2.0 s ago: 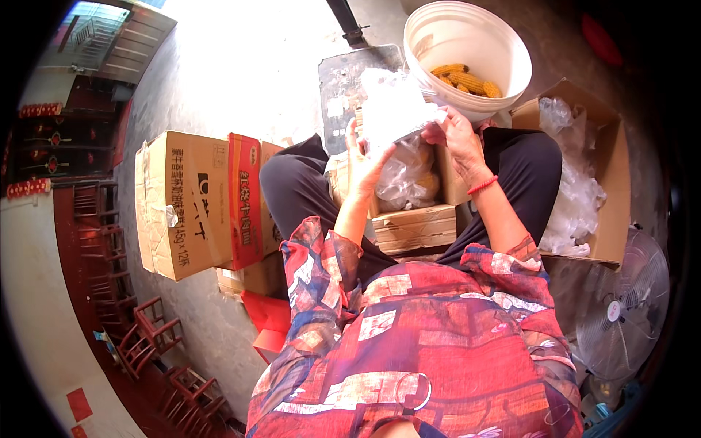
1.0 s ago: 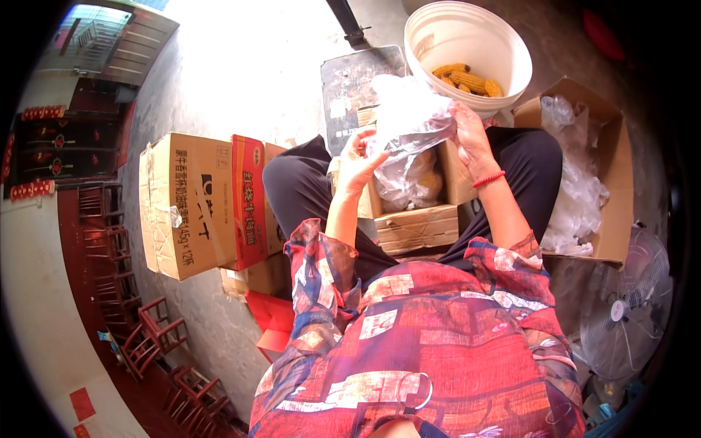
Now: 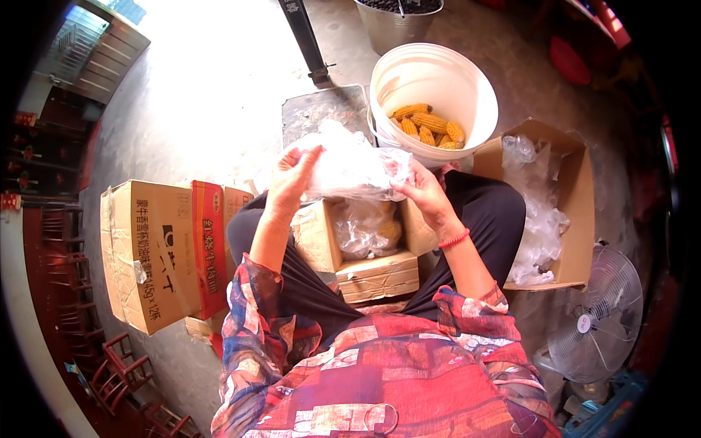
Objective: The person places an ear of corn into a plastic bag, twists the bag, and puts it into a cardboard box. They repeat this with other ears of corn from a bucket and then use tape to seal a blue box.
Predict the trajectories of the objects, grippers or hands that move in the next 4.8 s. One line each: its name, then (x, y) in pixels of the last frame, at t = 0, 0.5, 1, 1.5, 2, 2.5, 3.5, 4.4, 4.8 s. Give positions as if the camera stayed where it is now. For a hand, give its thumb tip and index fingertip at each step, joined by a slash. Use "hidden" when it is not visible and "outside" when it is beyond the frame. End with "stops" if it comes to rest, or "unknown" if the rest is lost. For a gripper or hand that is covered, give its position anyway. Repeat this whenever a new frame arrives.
clear plastic bag: (350, 164) (318, 121) (322, 128) (325, 131) (324, 130) (321, 126) (315, 147) (343, 212) (374, 227)
ear of yellow corn: hidden hidden hidden hidden hidden (437, 133) (378, 179) (394, 221) (399, 236)
left hand: (316, 149)/(321, 149) (278, 117)/(285, 118) (286, 118)/(291, 121) (292, 121)/(297, 123) (293, 119)/(298, 123) (292, 118)/(297, 120) (350, 165)/(362, 161) (353, 195)/(373, 198) (350, 201)/(354, 202)
right hand: (394, 180)/(390, 164) (453, 110)/(451, 108) (451, 137)/(446, 133) (454, 159)/(440, 149) (453, 158)/(445, 149) (446, 130)/(450, 130) (367, 159)/(363, 162) (364, 228)/(355, 221) (396, 244)/(404, 233)

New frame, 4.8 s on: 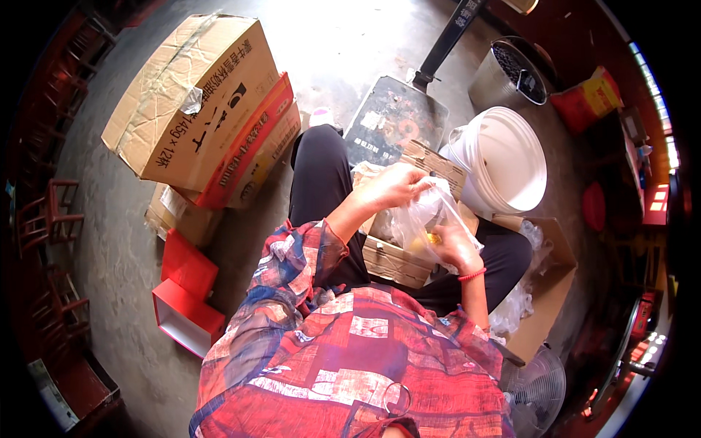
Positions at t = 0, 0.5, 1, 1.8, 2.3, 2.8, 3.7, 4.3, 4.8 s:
clear plastic bag: (425, 217) (420, 221) (419, 216) (425, 214) (432, 227) (423, 230) (420, 227) (419, 228) (426, 232)
ear of yellow corn: (432, 238) (408, 236) (412, 233) (411, 229) (411, 231) (411, 233) stops
left hand: (433, 184)/(427, 187) (423, 178)/(415, 178) (416, 194)/(423, 173) (423, 166)/(418, 165) (453, 222)/(468, 198) (461, 226)/(456, 229) (459, 198)/(456, 206) (446, 218)/(450, 211) (449, 214)/(458, 211)
right hand: (427, 242)/(434, 238) (433, 275)/(436, 272) (474, 272)/(467, 265) (500, 251)/(498, 245) (477, 241)/(482, 231) (464, 224)/(464, 213) (468, 214)/(464, 214) (458, 220)/(456, 199) (461, 216)/(457, 211)

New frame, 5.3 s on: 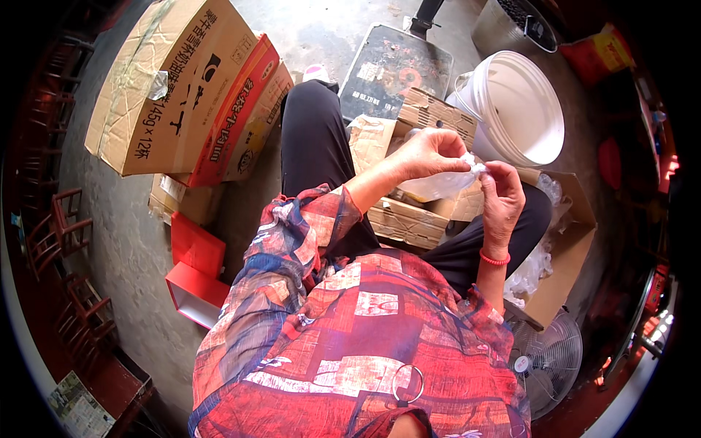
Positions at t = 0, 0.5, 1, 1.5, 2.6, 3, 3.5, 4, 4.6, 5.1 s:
clear plastic bag: (438, 183) (436, 190) (429, 183) (429, 190) (411, 177) (408, 179) (404, 175) (410, 172) (422, 176) (412, 172)
left hand: (467, 162)/(462, 157) (460, 171)/(465, 156) (446, 156)/(435, 161) (427, 171)/(444, 160) (396, 173)/(400, 165) (399, 171)/(400, 165) (395, 170)/(395, 165) (408, 168)/(409, 164) (417, 172)/(420, 166) (418, 132)/(425, 127)
right hand: (482, 173)/(488, 163) (470, 164)/(472, 155) (445, 189)/(454, 155) (451, 170)/(457, 153) (418, 191)/(417, 174) (413, 193)/(411, 183) (408, 184)/(407, 179) (406, 190)/(406, 184) (415, 195)/(410, 190) (421, 189)/(416, 184)

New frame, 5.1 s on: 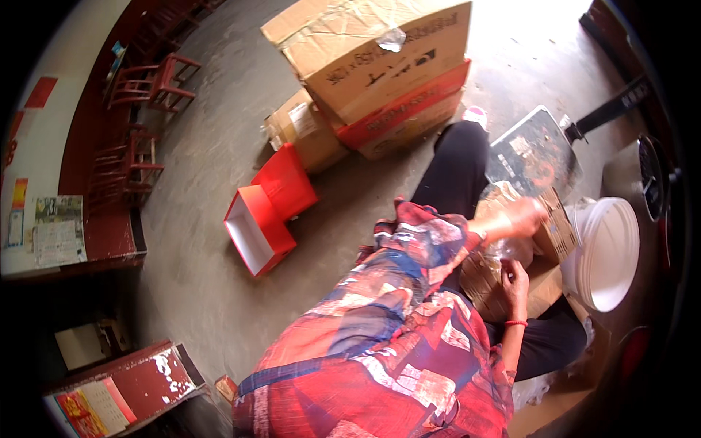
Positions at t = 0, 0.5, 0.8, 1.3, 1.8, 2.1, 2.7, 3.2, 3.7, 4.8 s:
clear plastic bag: (510, 250) (532, 262) stops
left hand: (534, 222)/(540, 222) (500, 207)/(499, 175) (507, 199)/(504, 181) (502, 193)/(511, 180) (496, 188)/(508, 168) (499, 191)/(511, 169) (499, 194)/(512, 178) (505, 199)/(510, 189) (512, 193)/(520, 185) (518, 188)/(522, 172)
right hand: (506, 268)/(505, 261) (541, 294)/(554, 286) (539, 294)/(557, 290) (546, 297)/(556, 292) (547, 295)/(560, 290) (549, 294)/(558, 287) (548, 291)/(557, 285) (548, 289)/(557, 283) (548, 288)/(558, 283) (536, 278)/(548, 269)

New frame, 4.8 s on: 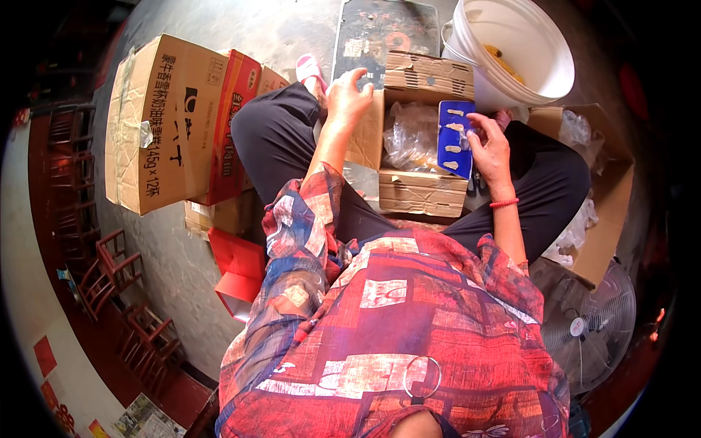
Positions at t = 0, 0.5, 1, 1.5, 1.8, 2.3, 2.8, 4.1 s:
left hand: (371, 85)/(363, 69) (394, 63)/(390, 62) (408, 118)/(415, 110) (417, 126)/(425, 113) (434, 153)/(430, 119) (409, 211)/(455, 179) (419, 167)/(444, 146) (403, 118)/(407, 109)
right hand: (468, 136)/(469, 117) (473, 147)/(481, 106) (485, 166)/(481, 155) (438, 232)/(432, 217) (449, 230)/(438, 200) (460, 150)/(458, 137) (504, 156)/(513, 120) (453, 164)/(450, 141)

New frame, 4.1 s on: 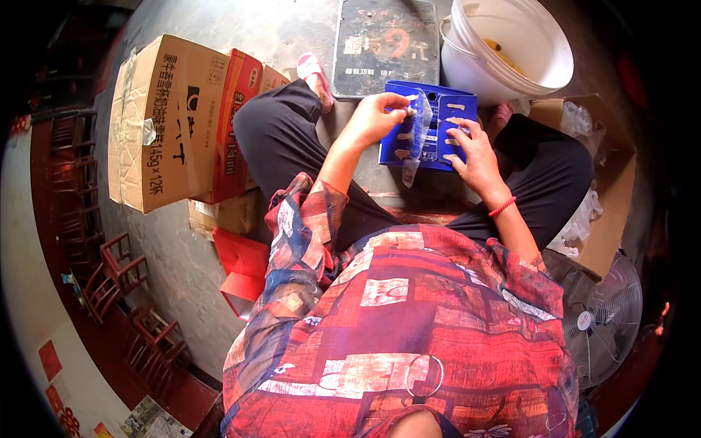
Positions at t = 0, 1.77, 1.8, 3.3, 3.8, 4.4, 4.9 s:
strip of clear tape: (416, 138) hidden hidden (412, 96) (424, 127) stops
left hand: (404, 112)/(407, 103) (372, 105)/(354, 69) (373, 107)/(356, 72) (417, 115)/(399, 89) (410, 118)/(404, 99) (412, 131)/(411, 115) (413, 123)/(412, 111)
right hand: (456, 157)/(452, 133) (383, 100)/(382, 97) (382, 98)/(382, 96) (414, 52)/(414, 57) (438, 65)/(440, 62) stops

